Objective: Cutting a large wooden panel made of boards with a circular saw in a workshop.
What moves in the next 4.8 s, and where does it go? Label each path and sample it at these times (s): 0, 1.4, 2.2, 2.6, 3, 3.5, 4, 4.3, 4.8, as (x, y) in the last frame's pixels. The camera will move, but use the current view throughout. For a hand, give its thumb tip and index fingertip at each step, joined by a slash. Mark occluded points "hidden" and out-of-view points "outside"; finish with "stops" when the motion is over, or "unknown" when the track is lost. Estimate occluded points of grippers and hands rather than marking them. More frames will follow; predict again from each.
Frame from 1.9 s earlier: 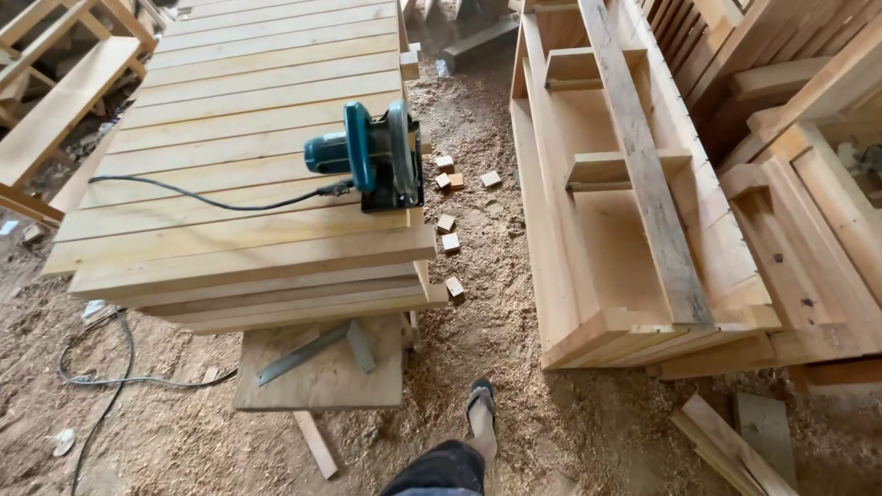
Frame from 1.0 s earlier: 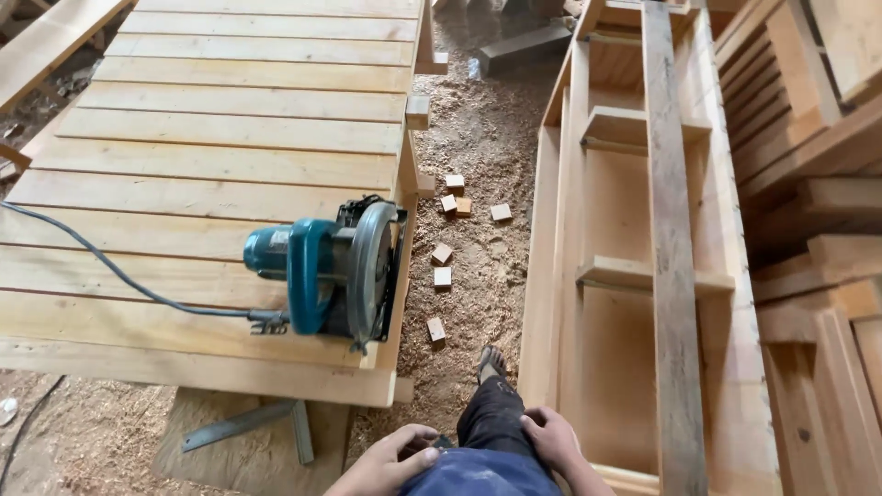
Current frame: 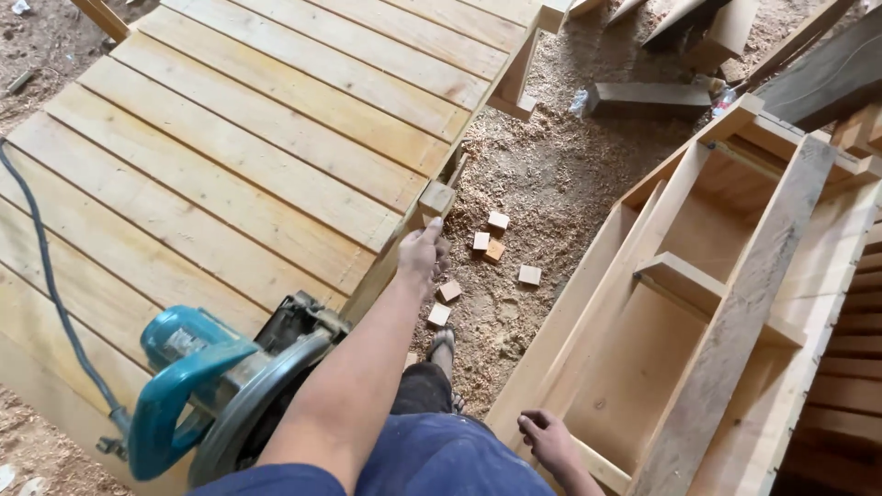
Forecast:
left hand: (436, 219)/(439, 236) (432, 192)/(437, 195) (431, 191)/(437, 197) (430, 192)/(431, 201) (449, 300)/(447, 312) (434, 339)/(433, 349) (437, 359)/(439, 370) (437, 363)/(438, 372) (432, 382)/(426, 389)
right hand: (521, 417)/(521, 417) (440, 187)/(434, 201) (440, 189)/(436, 203) (440, 188)/(434, 203) (527, 243)/(530, 241) (529, 238)/(532, 240) (525, 249)/(528, 250) (490, 218)/(493, 217) (447, 206)/(384, 170)

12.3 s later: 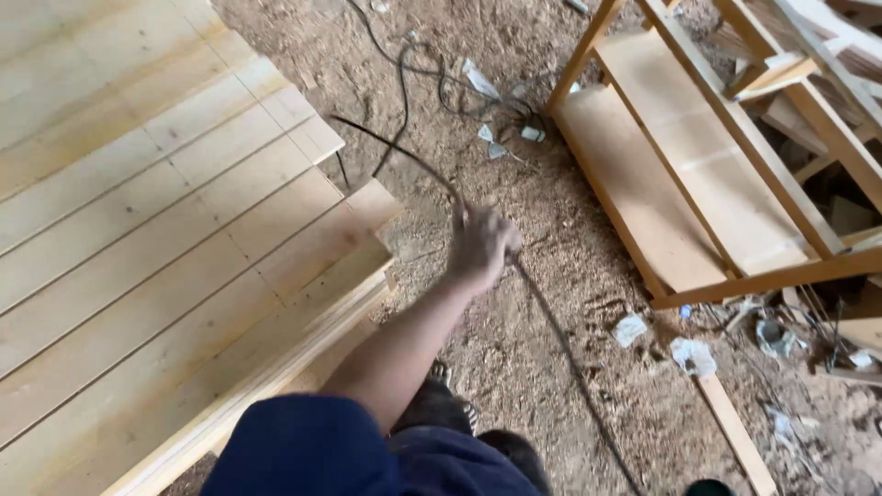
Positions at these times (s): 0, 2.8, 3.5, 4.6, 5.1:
black power cord: (513, 259) (159, 462) (143, 445) (164, 454) (163, 449)
left hand: (510, 246)/(505, 246) (12, 464)/(1, 440) (212, 317)/(180, 302) (212, 310)/(184, 301) (211, 309)/(186, 301)

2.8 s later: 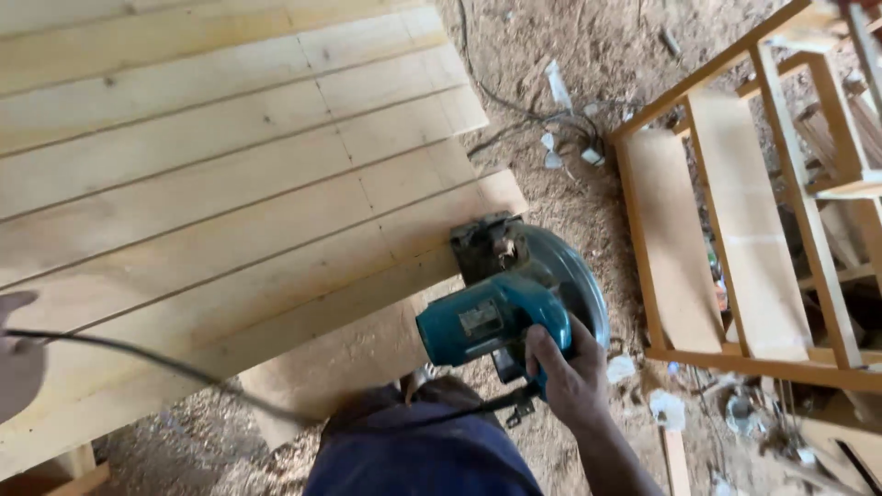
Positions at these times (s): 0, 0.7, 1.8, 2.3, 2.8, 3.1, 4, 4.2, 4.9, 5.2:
teal circular saw: (513, 303) (498, 298) (495, 286) (495, 281) (521, 305) (577, 363) (596, 432) (595, 416) (615, 357) (602, 331)
black power cord: (193, 373) (261, 380) (272, 392) (270, 386) (278, 385) (358, 384) (321, 411) (285, 405) (348, 405) (313, 429)
left hand: (54, 337)/(44, 309) (327, 261)/(299, 236) (328, 254)/(301, 236) (328, 253)/(302, 235) (332, 253)/(306, 233) (339, 255)/(310, 235) (384, 281)/(348, 245) (408, 316)/(381, 271) (446, 390)/(430, 354) (357, 443)/(363, 410)
right hand: (538, 326)/(529, 326) (517, 328)/(519, 329) (504, 320)/(512, 307) (504, 318)/(510, 307) (531, 344)/(540, 336) (580, 391)/(587, 383) (595, 441)/(597, 436) (594, 427)/(597, 419) (622, 387)/(625, 367) (616, 363)/(615, 359)

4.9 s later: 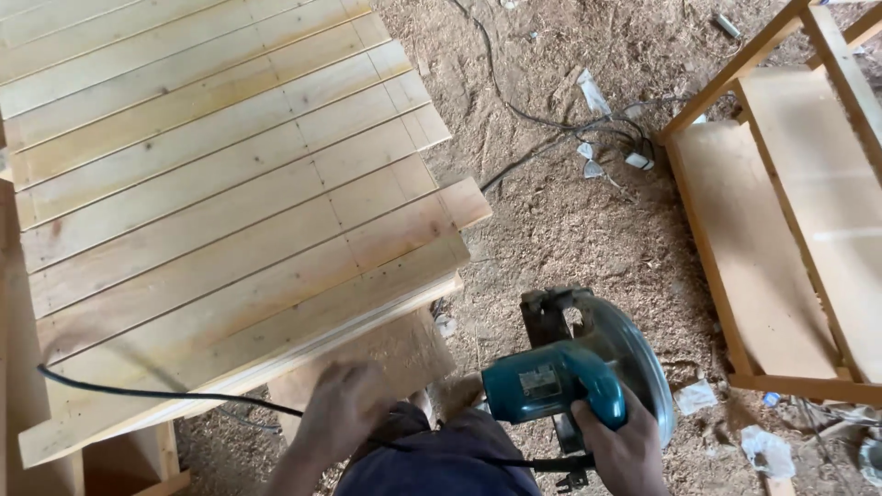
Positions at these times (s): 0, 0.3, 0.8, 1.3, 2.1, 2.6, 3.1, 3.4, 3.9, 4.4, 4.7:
teal circular saw: (573, 372) (529, 338) (452, 302) (444, 313) (438, 303) (440, 306) (434, 300) (429, 295) (424, 284) stops
black power cord: (283, 409) (270, 435) (238, 379) (265, 342) (260, 338) (249, 334) (246, 335) (247, 338) (248, 338) (241, 333) (241, 334)
left hand: (388, 402)/(375, 366) (309, 453)/(322, 422) (172, 318)/(159, 313) (213, 283)/(203, 286) (213, 285)/(203, 285) (203, 269)/(193, 273) stops
right hand: (576, 405)/(588, 384) (538, 372)/(546, 369) (455, 335)/(472, 322) (449, 345)/(461, 340) (450, 342)/(455, 337) (451, 343)/(455, 340) (445, 339)/(449, 334) (442, 333)/(446, 326) (438, 319)/(440, 314) (433, 311)/(436, 306) (436, 312)/(438, 306)

